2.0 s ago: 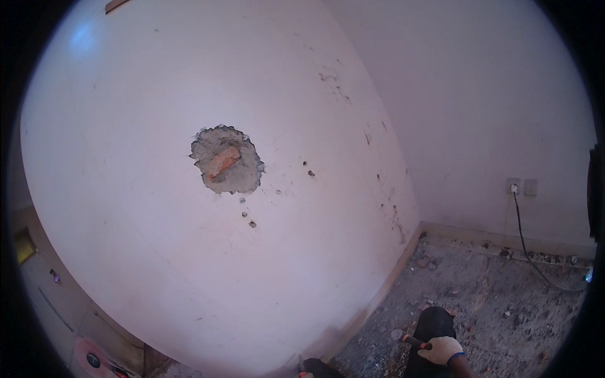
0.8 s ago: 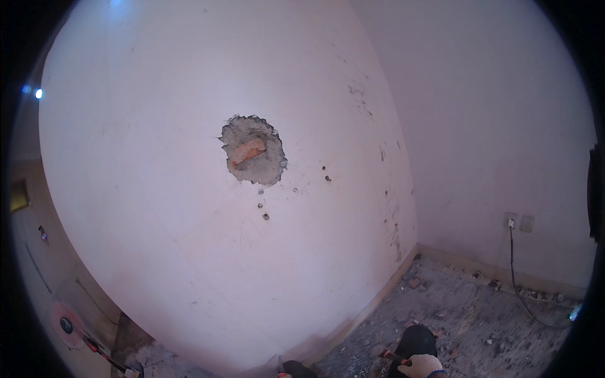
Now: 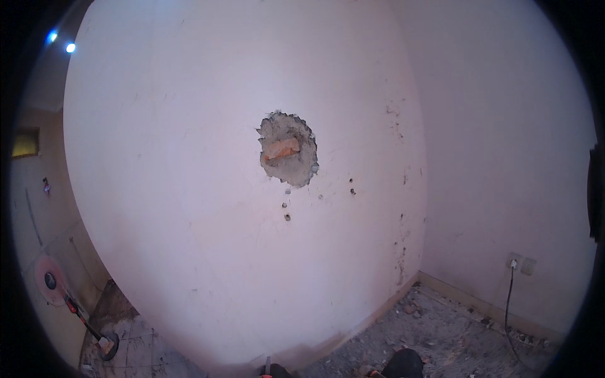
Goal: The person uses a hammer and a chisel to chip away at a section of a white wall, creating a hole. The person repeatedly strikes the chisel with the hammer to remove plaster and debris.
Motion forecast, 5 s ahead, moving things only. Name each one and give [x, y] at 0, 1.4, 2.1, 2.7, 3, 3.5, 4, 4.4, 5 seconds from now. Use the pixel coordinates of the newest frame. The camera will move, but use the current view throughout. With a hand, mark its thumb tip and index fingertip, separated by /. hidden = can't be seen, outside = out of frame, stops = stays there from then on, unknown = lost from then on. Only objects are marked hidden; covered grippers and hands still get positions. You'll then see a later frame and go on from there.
hammer with black and orange handle: [372, 373] [444, 331] [391, 267] [359, 250] [490, 327] [405, 256] [351, 244] [523, 344] [479, 339]
chisel with orange hand guard: [268, 369] [299, 219] [299, 211] [297, 209] [301, 208] [300, 208] [303, 207] stops
left hand: outside [293, 200]/[298, 206] [320, 199]/[312, 195] [289, 185]/[305, 183] [300, 192]/[306, 189] [308, 193]/[309, 190] [294, 183]/[308, 187] [298, 187]/[304, 188] [324, 201]/[312, 195]
right hand: outside [410, 339]/[403, 335] [362, 281]/[366, 290] [347, 284]/[351, 292] [440, 296]/[430, 304] [376, 276]/[381, 285] [349, 274]/[354, 275] [492, 309]/[473, 312] [417, 307]/[410, 296]

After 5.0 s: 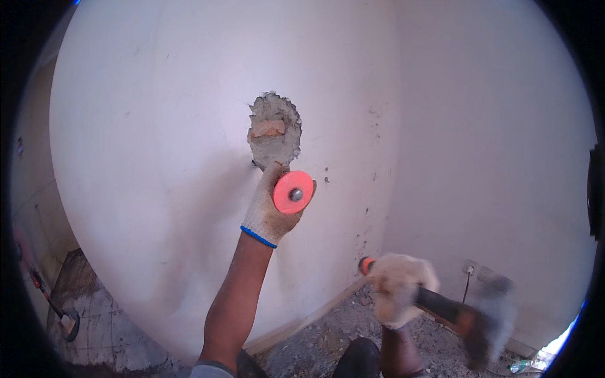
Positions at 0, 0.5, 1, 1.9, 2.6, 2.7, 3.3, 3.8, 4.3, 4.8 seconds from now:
hammer with black and orange handle: [452, 311] [353, 256] [324, 224] [386, 271] [453, 297] [483, 330] [466, 323] [372, 283] [311, 257] [339, 359]
chisel with orange hand guard: [287, 188] [286, 185] [286, 183] [283, 189] [283, 191] [283, 190] [278, 192] [279, 197] [276, 198] [286, 309]
left hand: [306, 182]/[294, 175] [284, 162]/[292, 162] [284, 165]/[296, 165] [308, 184]/[295, 174] [304, 186]/[289, 179] [308, 191]/[290, 180] [298, 191]/[286, 179] [295, 192]/[285, 184] [271, 174]/[279, 178] [293, 304]/[295, 308]
right hand: [396, 281]/[388, 271] [323, 267]/[328, 268] [310, 256]/[314, 255] [349, 267]/[351, 273] [405, 272]/[393, 273] [468, 292]/[444, 300] [425, 297]/[410, 297] [330, 277]/[330, 282] [302, 281]/[310, 289] [341, 373]/[347, 373]

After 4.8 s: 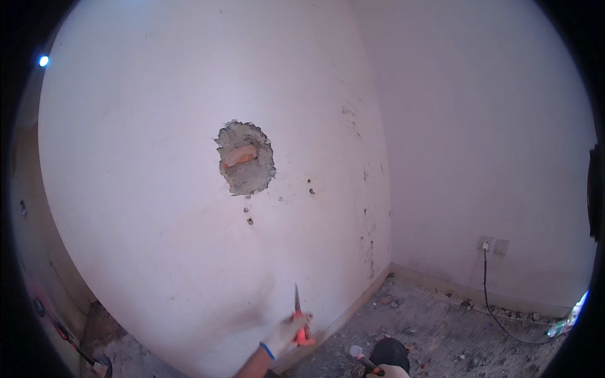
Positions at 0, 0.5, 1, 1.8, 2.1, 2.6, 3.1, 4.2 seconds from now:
hammer with black and orange handle: [365, 361] [389, 356] hidden hidden [389, 356] [392, 332] [459, 337] [322, 237]
chisel with orange hand guard: [300, 322] outside outside [301, 341] [275, 286] [283, 224] [275, 216] [281, 206]
left hand: [305, 316]/[309, 320] outside outside [304, 339]/[311, 340] [276, 280]/[291, 279] [283, 206]/[286, 211] [262, 194]/[270, 198] [262, 189]/[273, 189]
right hand: [369, 375]/[376, 374] [387, 377]/outside [391, 370]/[396, 375] [390, 374]/[394, 377] [388, 376]/outside [385, 356]/[388, 358] [417, 320]/[407, 328] [317, 267]/[326, 268]

